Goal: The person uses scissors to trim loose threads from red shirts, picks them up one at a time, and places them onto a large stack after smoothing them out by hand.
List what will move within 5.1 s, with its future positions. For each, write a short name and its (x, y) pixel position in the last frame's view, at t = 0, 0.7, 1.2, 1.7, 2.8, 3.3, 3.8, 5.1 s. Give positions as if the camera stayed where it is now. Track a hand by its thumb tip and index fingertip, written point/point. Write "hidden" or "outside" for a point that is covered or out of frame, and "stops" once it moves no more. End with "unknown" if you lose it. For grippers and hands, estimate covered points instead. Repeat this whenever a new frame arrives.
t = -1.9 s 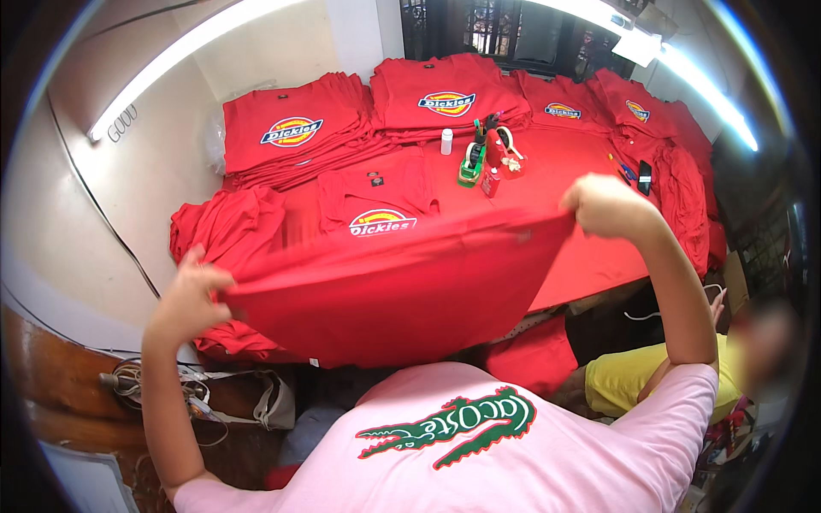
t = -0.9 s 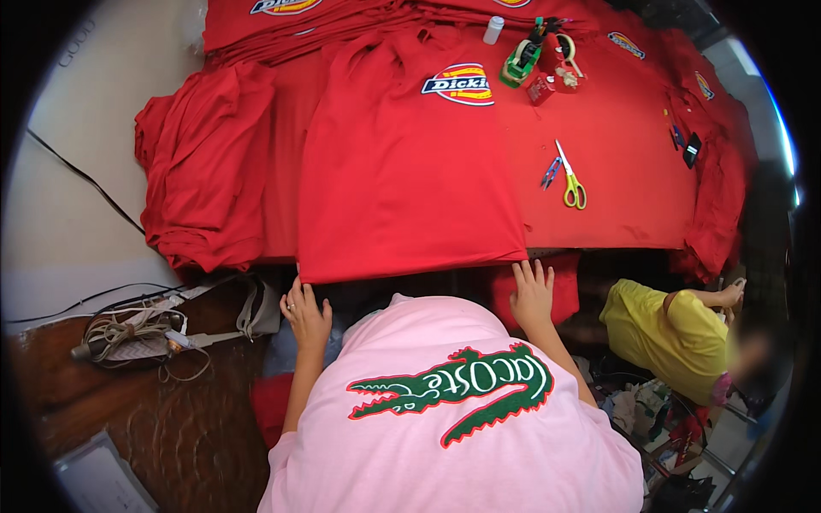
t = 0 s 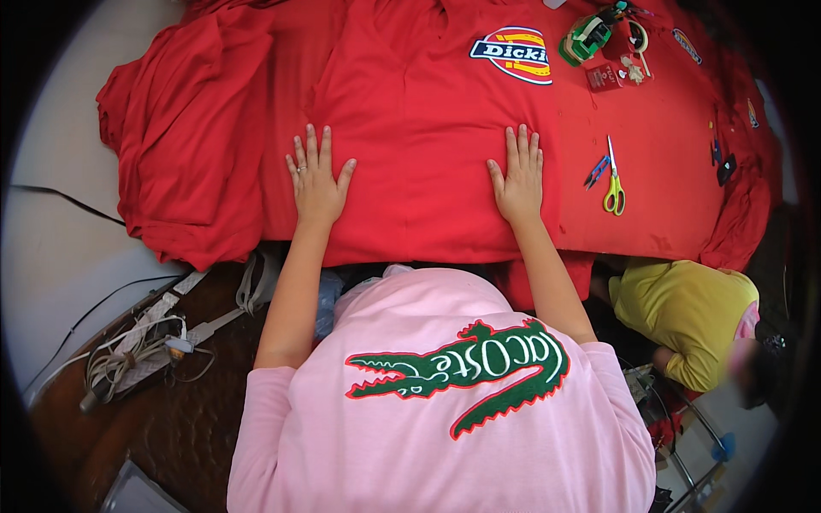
red Dickies sleeveless shirt: (430, 144) (418, 126) (415, 126) (438, 119) (440, 146) (440, 136) (434, 125) (420, 118)
left hand: (353, 161)/(328, 129) (381, 52)/(380, 33) (375, 43)/(368, 39) (400, 178)/(388, 136) (315, 230)/(306, 230) (396, 218)/(351, 167) (407, 218)/(361, 165) (402, 68)/(399, 62)
right hand: (490, 160)/(512, 129) (454, 51)/(458, 24) (469, 31)/(472, 26) (409, 174)/(407, 136) (551, 239)/(558, 246) (393, 221)/(384, 186) (454, 138)/(460, 105) (418, 60)/(421, 54)

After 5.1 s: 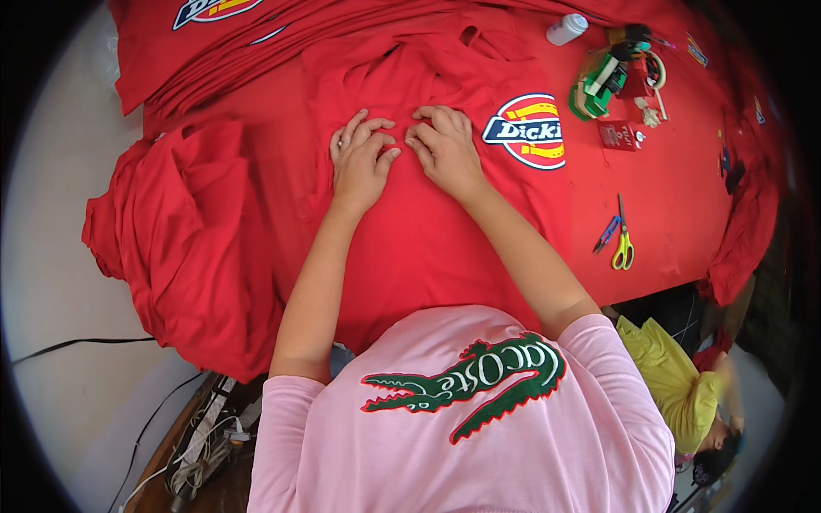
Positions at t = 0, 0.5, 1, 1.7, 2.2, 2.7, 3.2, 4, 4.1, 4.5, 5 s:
red Dickies sleeveless shirt: (423, 212) (465, 211) (464, 244) (444, 270) (447, 273) (445, 264) (445, 270) stops
blue thread snips: (607, 233) (610, 228) (556, 192) (469, 253) (467, 245) (494, 207) (479, 223) (476, 244) stops
left hand: (396, 152)/(391, 145) (391, 158)/(391, 149) (417, 222)/(424, 217) (416, 222)/(427, 217) (421, 221)/(432, 217) (420, 219)/(432, 217) (419, 225)/(429, 223) (428, 227)/(431, 225) stops
right hand: (412, 143)/(414, 135) (599, 235)/(615, 231) (577, 192)/(572, 182) (459, 255)/(470, 232) (459, 249)/(469, 227) (463, 218)/(473, 191) (462, 227)/(473, 208) (458, 249)/(471, 225) stops

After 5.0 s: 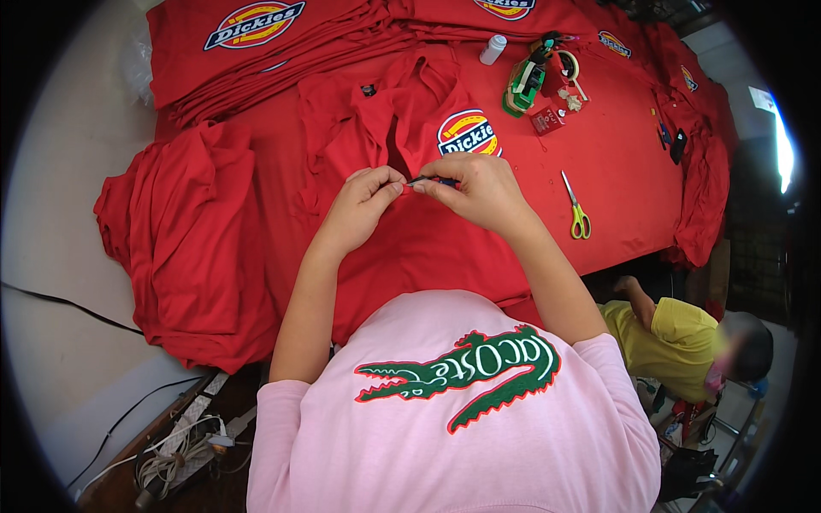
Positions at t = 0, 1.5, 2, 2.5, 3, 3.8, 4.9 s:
red Dickies sleeveless shirt: (417, 228) (420, 230) (429, 234) (419, 225) (411, 207) (423, 219) (413, 225)
blue thread snips: (435, 182) (555, 228) stops
left hand: (398, 186)/(401, 189) (318, 324)/(316, 329) (330, 290)/(325, 290) (364, 168)/(338, 153) (313, 97)/(310, 98) (358, 265)/(330, 241) (383, 240)/(375, 207)
right hand: (421, 189)/(431, 180) (534, 264)/(539, 268) (530, 241)/(532, 237) (439, 146)/(443, 127) (453, 91)/(455, 87) (515, 262)/(529, 237) (430, 239)/(422, 211)

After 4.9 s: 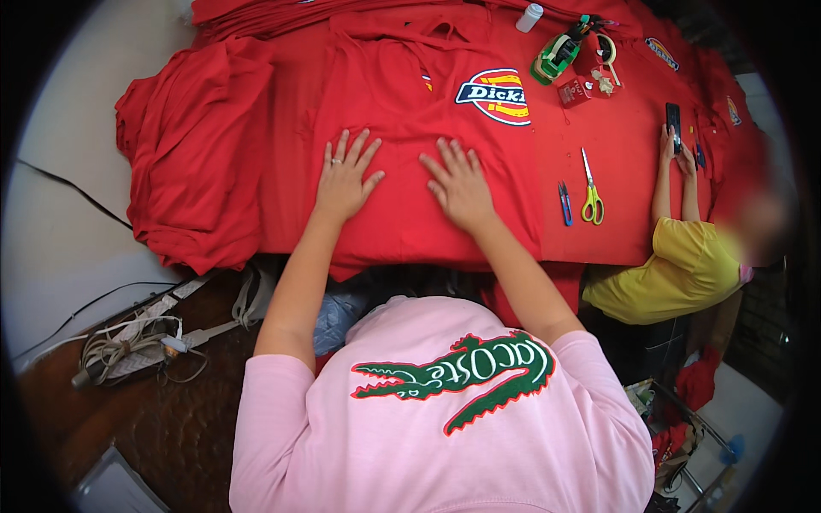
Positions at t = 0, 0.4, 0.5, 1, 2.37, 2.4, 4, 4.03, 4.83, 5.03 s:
red Dickies sleeveless shirt: (417, 164) (422, 153) (424, 152) (423, 151) (446, 176) (446, 180) (419, 184) (417, 184) (443, 158) (459, 55)
left hand: (384, 174)/(381, 140) (381, 116)/(381, 90) (389, 118)/(391, 97) (368, 117)/(361, 99) (388, 295)/(375, 287) (401, 301)/(389, 290) (340, 255)/(350, 256) (354, 258)/(362, 258) (141, 80)/(161, 37) unknown
right hand: (432, 182)/(428, 152) (468, 128)/(473, 102) (484, 124)/(494, 101) (492, 124)/(504, 101) (387, 257)/(397, 213) (377, 251)/(391, 206) (527, 201)/(531, 213) (526, 199)/(531, 212) (688, 75)/(664, 48) unknown

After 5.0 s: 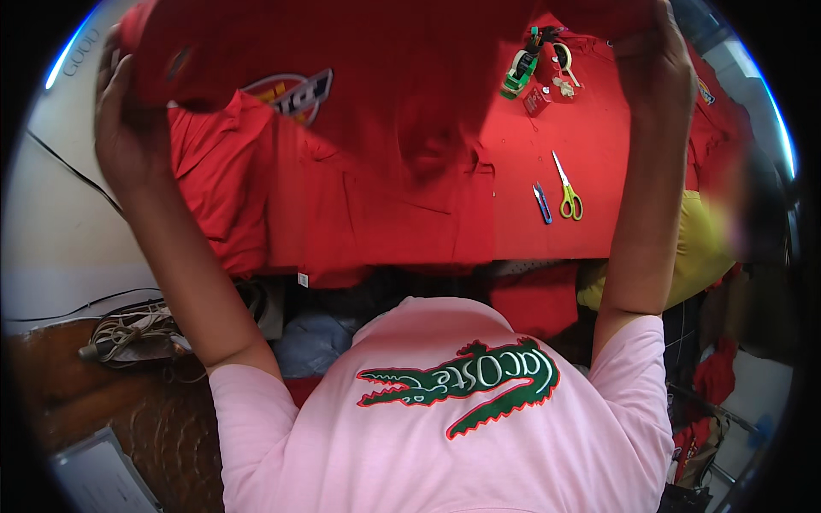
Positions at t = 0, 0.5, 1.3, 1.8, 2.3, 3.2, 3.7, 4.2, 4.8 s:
red Dickies sleeveless shirt: (378, 71) (411, 162) (404, 172) (406, 172) (401, 176) (407, 149) (463, 21) (411, 27) outside
left hand: (121, 65)/(125, 35) (324, 233)/(308, 206) (348, 194)/(332, 167) (365, 282)/(359, 264) (362, 275)/(358, 271) (375, 228)/(368, 218) (235, 95)/(247, 94) unknown
right hand: (658, 8)/outside (519, 203)/(526, 197) (439, 195)/(450, 161) (454, 246)/(449, 217) (408, 252)/(395, 248) (394, 232)/(387, 208) unknown

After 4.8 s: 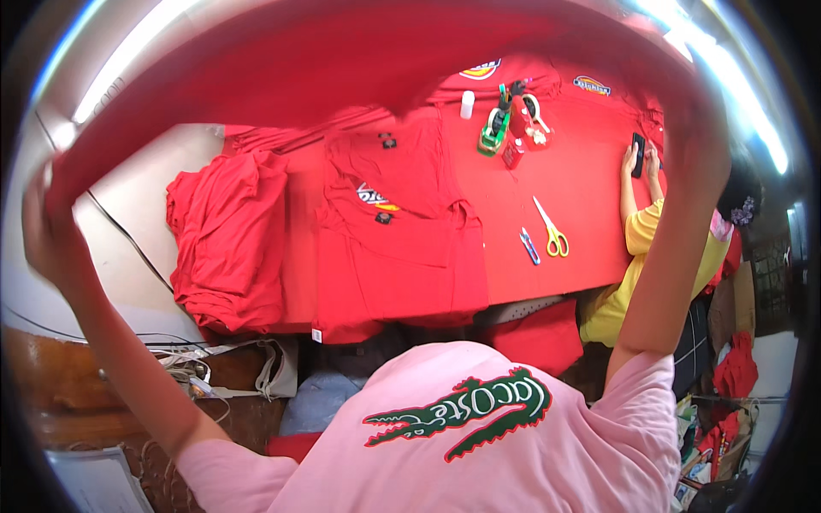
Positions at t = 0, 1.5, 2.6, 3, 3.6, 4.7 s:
red Dickies sleeveless shirt: (372, 51) (395, 266) (397, 251) (387, 240) (389, 241) (376, 242)
left hand: (57, 173)/(58, 154) (320, 381)/(321, 380) (313, 252)/(307, 247) (316, 168)/(334, 173) (302, 151)/(325, 158) (295, 180)/(314, 179)
right hand: (690, 83)/(676, 52) (508, 333)/(507, 329) (454, 169)/(448, 172) (425, 143)/(418, 149) (471, 128)/(466, 134) (407, 203)/(397, 203)

